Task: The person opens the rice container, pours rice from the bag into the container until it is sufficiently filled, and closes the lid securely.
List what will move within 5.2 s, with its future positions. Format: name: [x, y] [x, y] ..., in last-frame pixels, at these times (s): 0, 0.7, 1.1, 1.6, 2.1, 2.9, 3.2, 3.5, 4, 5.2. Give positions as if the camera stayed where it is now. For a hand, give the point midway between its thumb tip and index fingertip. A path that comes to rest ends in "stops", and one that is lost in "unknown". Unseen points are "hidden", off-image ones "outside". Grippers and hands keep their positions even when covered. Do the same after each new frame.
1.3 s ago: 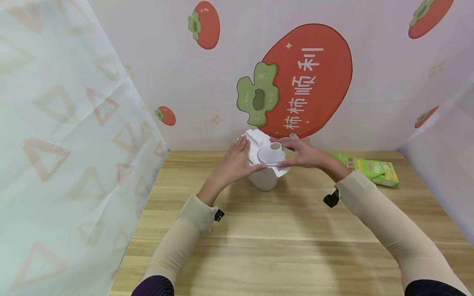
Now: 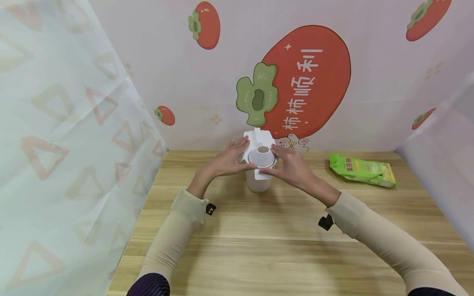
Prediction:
right hand: [266, 160] [277, 152] [278, 151] [275, 151] [274, 151] [275, 151] stops

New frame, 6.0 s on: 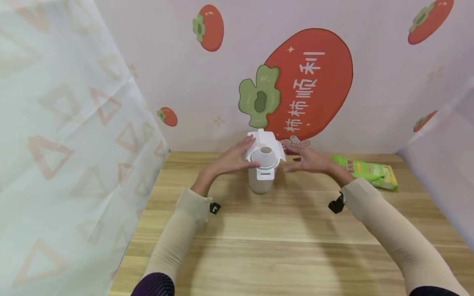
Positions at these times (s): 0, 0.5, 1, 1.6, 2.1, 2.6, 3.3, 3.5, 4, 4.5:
white container lid with cup cap: [264, 153] [264, 153] [264, 153] [264, 152] [264, 152] [264, 152] [264, 152] [264, 152] [261, 149] [246, 147]
left hand: [258, 150] [253, 136] [252, 133] [257, 134] [261, 135] [266, 138] [266, 139] [266, 137] [262, 132] [245, 129]
right hand: [283, 158] [278, 170] [273, 172] [268, 172] stops

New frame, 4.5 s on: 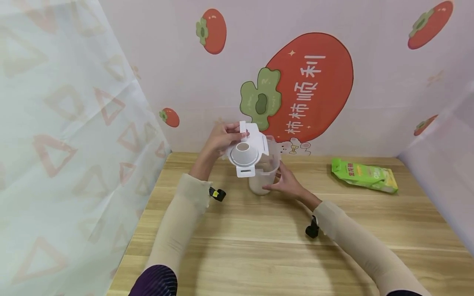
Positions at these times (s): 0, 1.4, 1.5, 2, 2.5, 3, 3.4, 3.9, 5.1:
white container lid with cup cap: [247, 148] [202, 159] [201, 160] [197, 166] [195, 169] [193, 173] stops
left hand: [246, 131] [201, 143] [200, 145] [196, 151] [193, 155] [192, 158] [193, 160] [192, 161] [199, 141]

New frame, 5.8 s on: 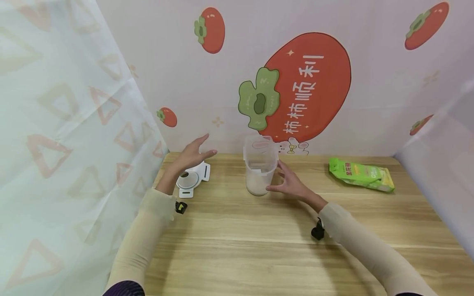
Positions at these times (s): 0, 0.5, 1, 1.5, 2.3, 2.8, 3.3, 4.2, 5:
left hand: [212, 143] [228, 150] [239, 156] [249, 160] [256, 157] stops
right hand: [269, 172] [280, 171] [291, 170] [303, 169] [321, 165] [335, 165] [347, 169] [355, 176] [358, 177]

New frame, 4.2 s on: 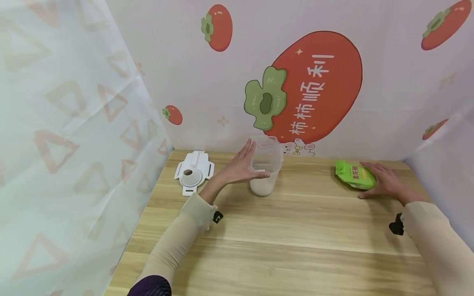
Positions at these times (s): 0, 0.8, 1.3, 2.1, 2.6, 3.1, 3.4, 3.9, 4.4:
green rice bag: [362, 177] [363, 177] [364, 178] [363, 176] [365, 177] [364, 175] [358, 173] [346, 168] [332, 164]
right hand: [362, 180] [366, 181] [368, 182] [371, 181] [373, 179] [368, 177] [361, 174] [348, 171] [337, 167]

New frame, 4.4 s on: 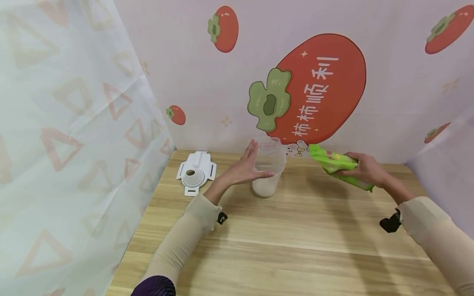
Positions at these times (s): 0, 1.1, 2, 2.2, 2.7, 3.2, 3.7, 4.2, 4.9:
green rice bag: [339, 165] [318, 152] [301, 144] [298, 144] [293, 141] [289, 141] [286, 141] stops
right hand: [339, 169] [318, 155] [302, 146] [300, 144] [298, 142] stops

